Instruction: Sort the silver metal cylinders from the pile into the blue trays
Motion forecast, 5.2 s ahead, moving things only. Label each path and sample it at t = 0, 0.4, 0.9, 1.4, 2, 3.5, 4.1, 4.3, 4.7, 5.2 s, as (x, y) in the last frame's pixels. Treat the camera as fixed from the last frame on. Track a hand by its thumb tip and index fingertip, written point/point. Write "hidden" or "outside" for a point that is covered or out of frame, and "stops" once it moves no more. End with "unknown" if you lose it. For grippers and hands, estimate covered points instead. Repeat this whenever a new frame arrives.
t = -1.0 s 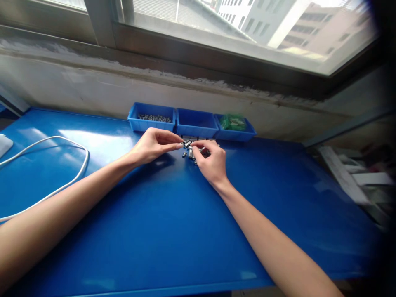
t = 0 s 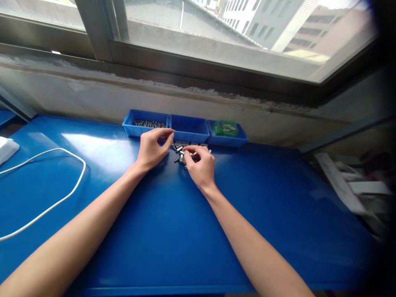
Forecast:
left hand: (174, 134)/(176, 132) (180, 156)/(186, 151) (178, 154)/(182, 151) (162, 147)/(173, 140) (164, 160)/(171, 157) (169, 150)/(168, 147) (164, 141)/(167, 139) (164, 143)/(166, 142) (166, 147)/(167, 144) (157, 131)/(156, 122)
right hand: (187, 151)/(183, 150) (189, 150)/(184, 150) (187, 151)/(183, 150) (188, 150)/(184, 149) (180, 163)/(174, 156) (166, 125)/(164, 122) (181, 149)/(177, 147) (175, 155)/(171, 154) stops

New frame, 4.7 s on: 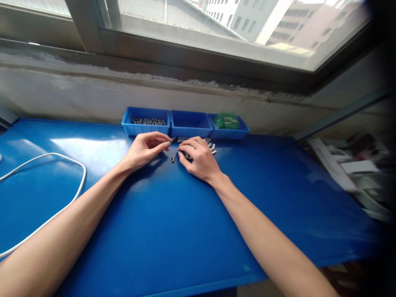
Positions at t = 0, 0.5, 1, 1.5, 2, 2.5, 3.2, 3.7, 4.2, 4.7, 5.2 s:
small metal screw: (173, 159) (173, 159) (173, 159) (166, 169) hidden hidden (160, 125) hidden hidden hidden hidden
left hand: (173, 145)/(171, 141) (162, 129)/(158, 119) (171, 155)/(169, 155) (178, 178)/(167, 164) (171, 154)/(171, 154) (176, 150)/(173, 147) (166, 130)/(160, 124) (169, 134)/(170, 128) (175, 146)/(177, 145) (182, 140)/(179, 137) (194, 151)/(185, 136)
right hand: (181, 152)/(176, 152) (182, 151)/(178, 151) (182, 151)/(178, 150) (183, 150)/(179, 150) (182, 150)/(179, 150) (183, 149)/(179, 149) (184, 148)/(180, 149) (219, 144)/(211, 137) (212, 147)/(203, 141) (207, 142)/(202, 141) (194, 150)/(190, 142)

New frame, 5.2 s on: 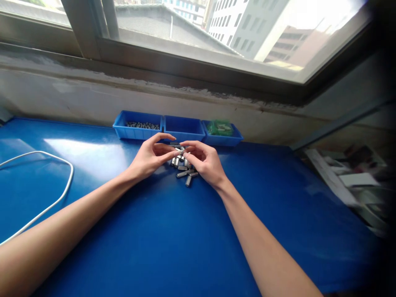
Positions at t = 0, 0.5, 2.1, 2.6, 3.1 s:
silver metal cylinder: (181, 152) (187, 138) (187, 130) stops
left hand: (182, 155)/(176, 140) (173, 144)/(169, 144) (175, 161)/(175, 161) (176, 160)/(176, 161) (173, 155)/(173, 155)
right hand: (183, 154)/(180, 146) (188, 137)/(188, 136) unknown

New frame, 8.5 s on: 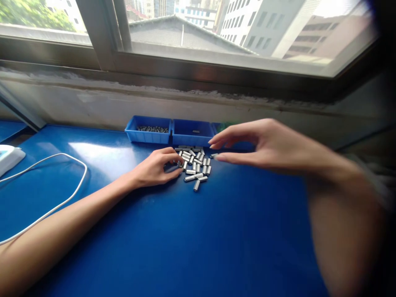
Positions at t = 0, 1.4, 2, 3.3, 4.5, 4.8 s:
silver metal cylinder: (214, 155) (203, 144) hidden hidden hidden hidden
left hand: (182, 169)/(186, 165) (194, 163)/(197, 155) (198, 196)/(204, 169) (191, 158)/(196, 154) (189, 150)/(184, 151) (194, 167)/(193, 165)
right hand: (209, 159)/(207, 151) (204, 145)/(206, 142) (207, 150)/(204, 148) (207, 147)/(205, 147) (206, 143)/(206, 142) (207, 138)/(208, 138)

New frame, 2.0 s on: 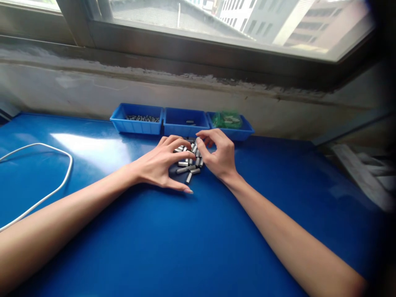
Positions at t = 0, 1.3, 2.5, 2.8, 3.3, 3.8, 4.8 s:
left hand: (189, 189)/(196, 160) (182, 150)/(188, 146) (180, 140)/(176, 142) (185, 159)/(184, 156) (184, 161)/(186, 157) (183, 147)/(182, 144) (180, 138)/(178, 137)
right hand: (199, 140)/(196, 138) (199, 137)/(197, 138) (198, 133)/(198, 132) (200, 128)/(201, 128) (202, 124)/(202, 123) (193, 133)/(193, 139) (189, 142)/(183, 135)

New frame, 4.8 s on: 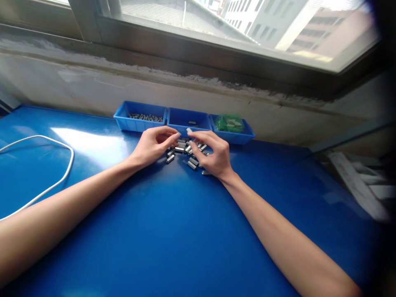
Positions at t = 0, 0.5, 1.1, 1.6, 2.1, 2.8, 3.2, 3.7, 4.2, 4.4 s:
left hand: (184, 138)/(182, 137) (196, 184)/(210, 178) (193, 162)/(192, 161) (193, 164)/(194, 161) (189, 142)/(189, 140) (188, 137)/(184, 136) (187, 164)/(184, 158) (187, 159)/(184, 156) (189, 147)/(185, 142) (189, 146)/(184, 141)
right hand: (192, 143)/(187, 135) (210, 128)/(203, 119) (206, 130)/(202, 122) (204, 131)/(198, 130) (202, 132)/(197, 131) (192, 140)/(192, 137) (207, 128)/(205, 125) (203, 131)/(199, 130) (199, 135)/(195, 134) (195, 141)/(191, 134)

